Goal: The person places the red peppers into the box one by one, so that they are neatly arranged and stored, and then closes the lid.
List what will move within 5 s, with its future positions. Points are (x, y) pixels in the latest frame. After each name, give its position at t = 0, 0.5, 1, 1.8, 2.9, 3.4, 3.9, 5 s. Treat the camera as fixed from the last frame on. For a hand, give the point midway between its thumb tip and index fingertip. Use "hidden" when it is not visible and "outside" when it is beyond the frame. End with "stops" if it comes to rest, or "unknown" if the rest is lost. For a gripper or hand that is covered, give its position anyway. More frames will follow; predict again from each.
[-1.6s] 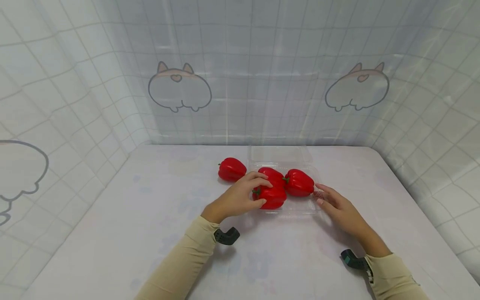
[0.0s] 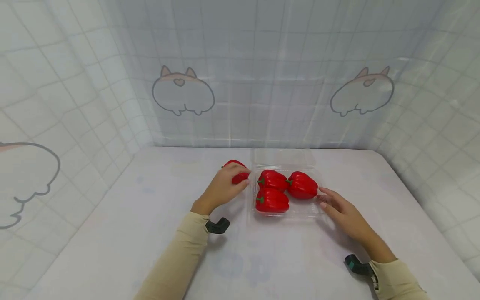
red bell pepper: (236, 172) (236, 173) (237, 173) (232, 170) (273, 173) (288, 178) (296, 183) (303, 193)
left hand: (243, 179) (229, 169) (231, 172) (224, 166) (266, 168) (281, 175) (291, 180) (298, 193)

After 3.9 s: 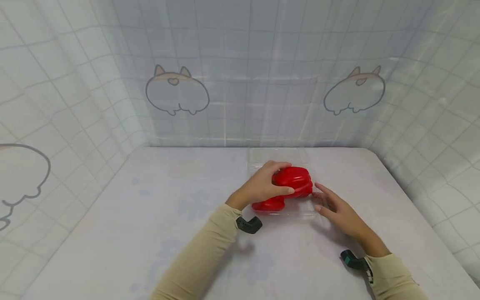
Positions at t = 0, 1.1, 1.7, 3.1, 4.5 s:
red bell pepper: (292, 181) (299, 191) (301, 194) (303, 199) (302, 199)
left hand: (287, 178) (294, 191) (296, 193) (298, 199) (300, 200)

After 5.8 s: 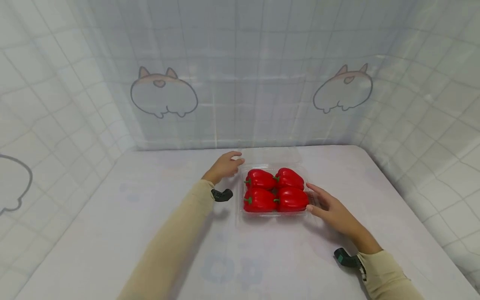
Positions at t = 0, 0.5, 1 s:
clear plastic hinged box lid: (270, 152) (270, 152) (271, 137)
left hand: (236, 158) (236, 155) (237, 138)

